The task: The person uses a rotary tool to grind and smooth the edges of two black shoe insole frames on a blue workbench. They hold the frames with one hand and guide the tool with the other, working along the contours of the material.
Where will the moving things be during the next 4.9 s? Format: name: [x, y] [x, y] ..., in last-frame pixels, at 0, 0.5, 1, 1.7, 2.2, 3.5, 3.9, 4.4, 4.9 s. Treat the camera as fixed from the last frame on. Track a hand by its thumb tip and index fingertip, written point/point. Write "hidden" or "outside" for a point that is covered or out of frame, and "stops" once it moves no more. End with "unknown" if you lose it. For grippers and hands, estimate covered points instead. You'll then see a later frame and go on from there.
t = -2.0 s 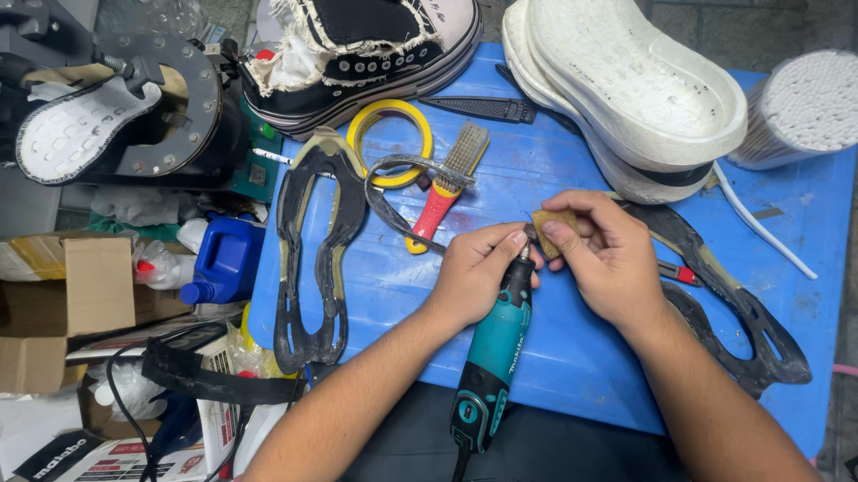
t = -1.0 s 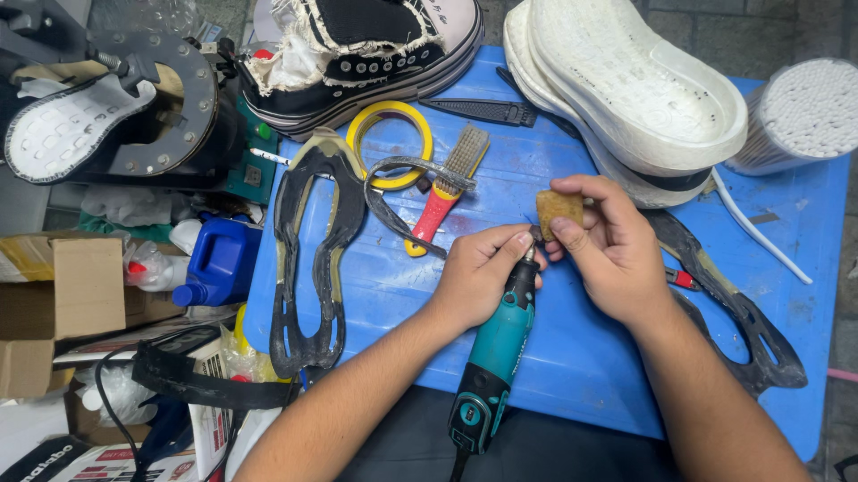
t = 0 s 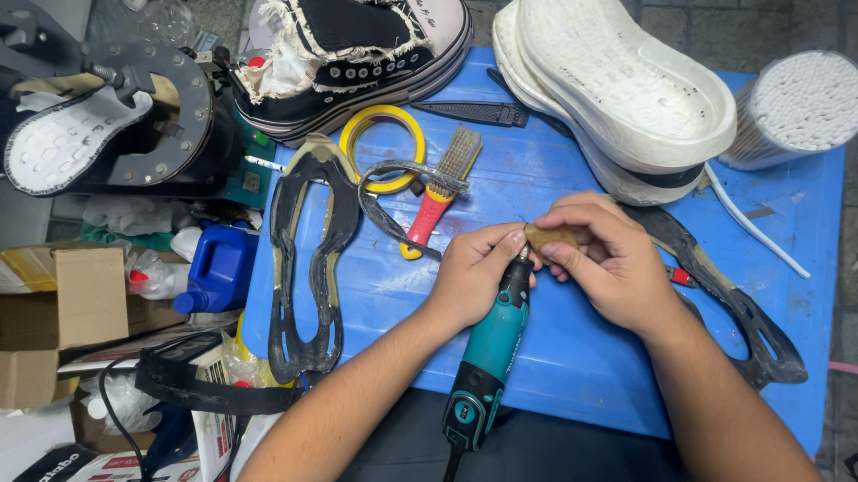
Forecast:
small tan rubber block: [552, 238] [551, 239] [551, 239] [564, 220] [569, 224] [559, 244] [577, 237] [576, 235] [551, 269]
left hand: [520, 234]/[542, 245] [523, 238]/[545, 239] [523, 237]/[545, 242] [525, 237]/[544, 238] [524, 234]/[543, 238] [524, 237]/[541, 239] [520, 236]/[545, 238] [523, 225]/[530, 247] [499, 204]/[542, 227]
right hand: [553, 249]/[544, 226] [549, 251]/[543, 227] [545, 250]/[540, 226] [563, 226]/[563, 199] [572, 226]/[567, 204] [556, 233]/[549, 225] [576, 225]/[574, 217] [568, 239]/[559, 218] [536, 278]/[531, 258]

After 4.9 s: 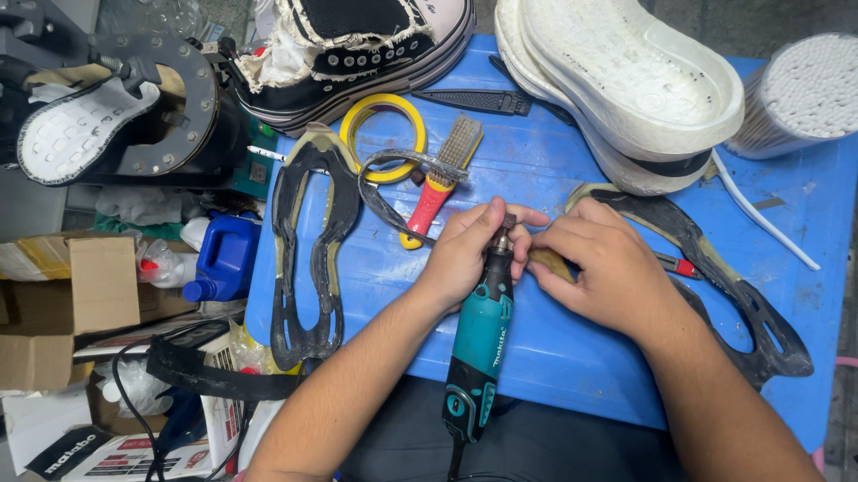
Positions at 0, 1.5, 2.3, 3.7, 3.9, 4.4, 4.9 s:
teal Makita rotary tool: [483, 332] [504, 315] [501, 341] [485, 330] [490, 334] [551, 309] [661, 267]
small tan rubber block: [550, 262] [624, 267] [766, 235] stops
black and tan insole frame: [711, 277] [711, 277] [715, 269] [416, 292] [423, 289] [429, 285] [491, 302]
red and black utility knife: [674, 265] [674, 265] [638, 299] [739, 276] stops
left hand: [497, 198]/[541, 221] [542, 312]/[529, 232] [615, 220]/[598, 191] [489, 191]/[485, 219] [487, 198]/[491, 200] [488, 192]/[491, 191] [566, 228]/[561, 218]
right hand: [535, 272]/[530, 252] [647, 309]/[663, 279] [657, 290]/[646, 271] [459, 369]/[466, 306] [466, 364]/[481, 301] [535, 348]/[578, 277] [650, 312]/[655, 205]

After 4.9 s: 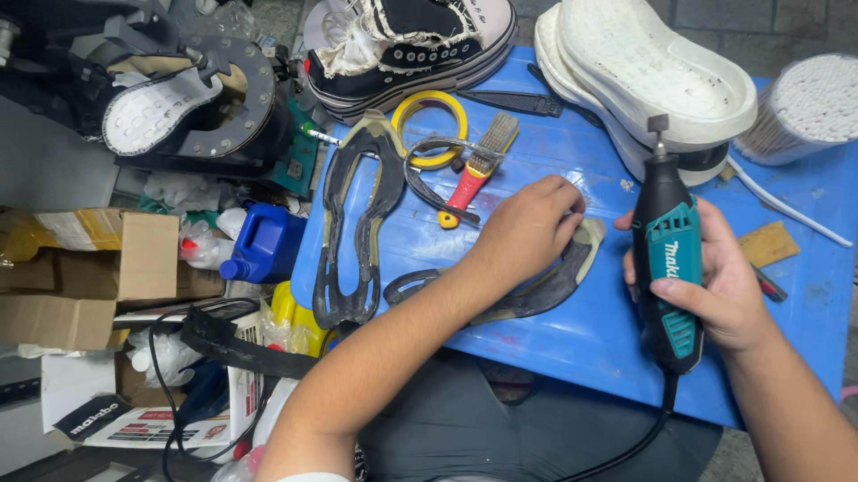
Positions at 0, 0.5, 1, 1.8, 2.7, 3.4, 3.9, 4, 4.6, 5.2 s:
teal Makita rotary tool: [668, 254] [621, 243] [643, 232] [678, 243] [645, 249] [654, 240] [658, 249] [652, 247] [665, 248] [687, 246]
black and tan insole frame: [509, 288] [486, 268] [486, 268] [486, 268] [489, 272] [466, 257] stops
left hand: [580, 218]/[576, 211] [595, 341]/[573, 292] [619, 355]/[588, 275] [576, 324]/[577, 278] [439, 270]/[442, 259] [616, 357]/[590, 285] [611, 367]/[589, 310] [618, 369]/[590, 308] [598, 336]/[603, 309] [634, 365]/[618, 301]
right hand: [658, 286]/[660, 196] [621, 266]/[609, 207] [640, 249]/[648, 187] [689, 255]/[653, 205] [643, 253]/[612, 204] [668, 241]/[647, 201] [678, 246]/[641, 201] [678, 246]/[640, 200] [709, 233]/[653, 201] [698, 269]/[667, 202]

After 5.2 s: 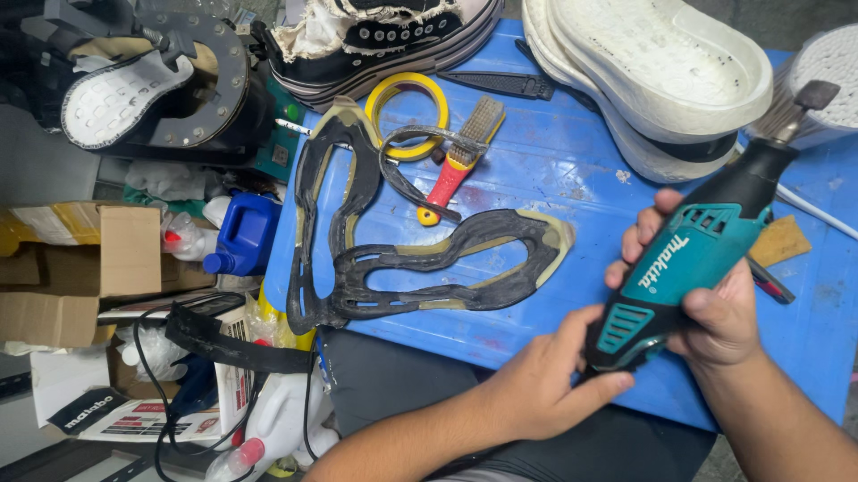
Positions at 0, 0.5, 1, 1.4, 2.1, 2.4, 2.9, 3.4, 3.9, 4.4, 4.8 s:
teal Makita rotary tool: [690, 254] [679, 266] [678, 265] [680, 269] [688, 284] [725, 295] [674, 304] [663, 302] [654, 306] stops
black and tan insole frame: [452, 265] [452, 265] [452, 265] [452, 265] [479, 308] [496, 216] [544, 160] [535, 163] stops
left hand: [626, 387]/[611, 314] [640, 392]/[617, 343] [642, 396]/[613, 348] [506, 373]/[494, 328] [425, 355]/[426, 317] [458, 302]/[461, 266] [522, 270]/[541, 187] [523, 256]/[534, 205] [523, 251]/[534, 212] stops
right hand: [699, 290]/[668, 207] [702, 262]/[663, 227] [698, 262]/[662, 228] [693, 269]/[663, 230] [699, 294]/[665, 240] [736, 328]/[704, 230] [630, 339]/[619, 267] [620, 334]/[609, 260] [618, 339]/[599, 262] [615, 335]/[595, 258] [612, 332]/[596, 257]

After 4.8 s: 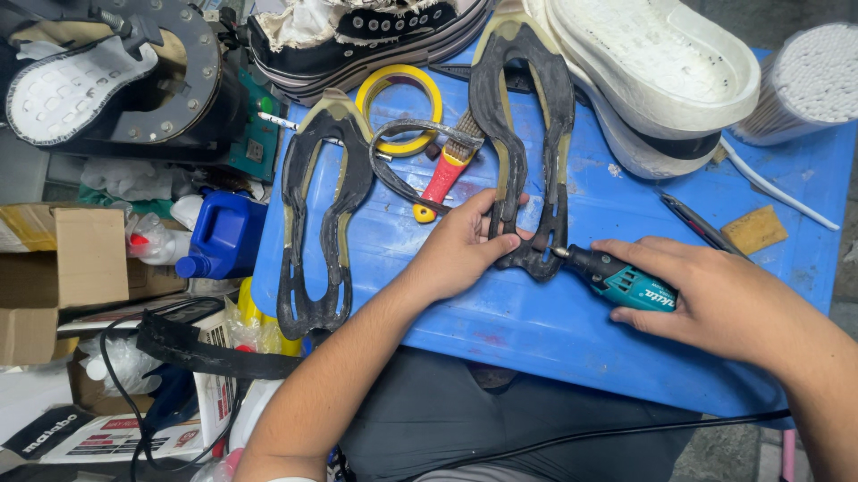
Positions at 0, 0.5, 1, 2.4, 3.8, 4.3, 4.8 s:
teal Makita rotary tool: [649, 291] [653, 288] [663, 285] [646, 305] stops
right hand: [609, 321]/[591, 245] [614, 318]/[596, 241] [626, 314]/[607, 234] [617, 334]/[588, 259] [620, 334]/[597, 254] stops

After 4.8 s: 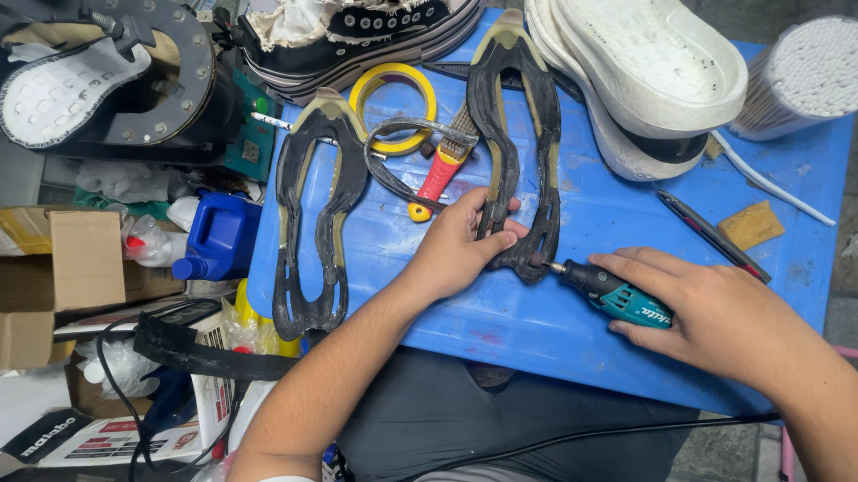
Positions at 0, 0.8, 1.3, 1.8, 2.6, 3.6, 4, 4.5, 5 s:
teal Makita rotary tool: [643, 307] [645, 315] [641, 318] [636, 318] [637, 301] [601, 286] [598, 290] [594, 302] [652, 292]
black and tan insole frame: [519, 153] [520, 153] [520, 154] [519, 154] [521, 186] [524, 191] [532, 198] [535, 199] [522, 228]
left hand: [510, 238]/[516, 207] [512, 237]/[517, 207] [512, 237]/[518, 206] [512, 239]/[516, 208] [492, 282]/[488, 231] [488, 280]/[487, 240] [475, 258]/[488, 238] [470, 258]/[486, 235] [445, 304]/[441, 299]
right hand: [612, 332]/[591, 258] [621, 342]/[592, 268] [618, 342]/[588, 270] [616, 343]/[582, 269] [603, 330]/[585, 251] [573, 311]/[555, 239] [564, 313]/[550, 236] [563, 323]/[540, 248] [616, 320]/[617, 238]

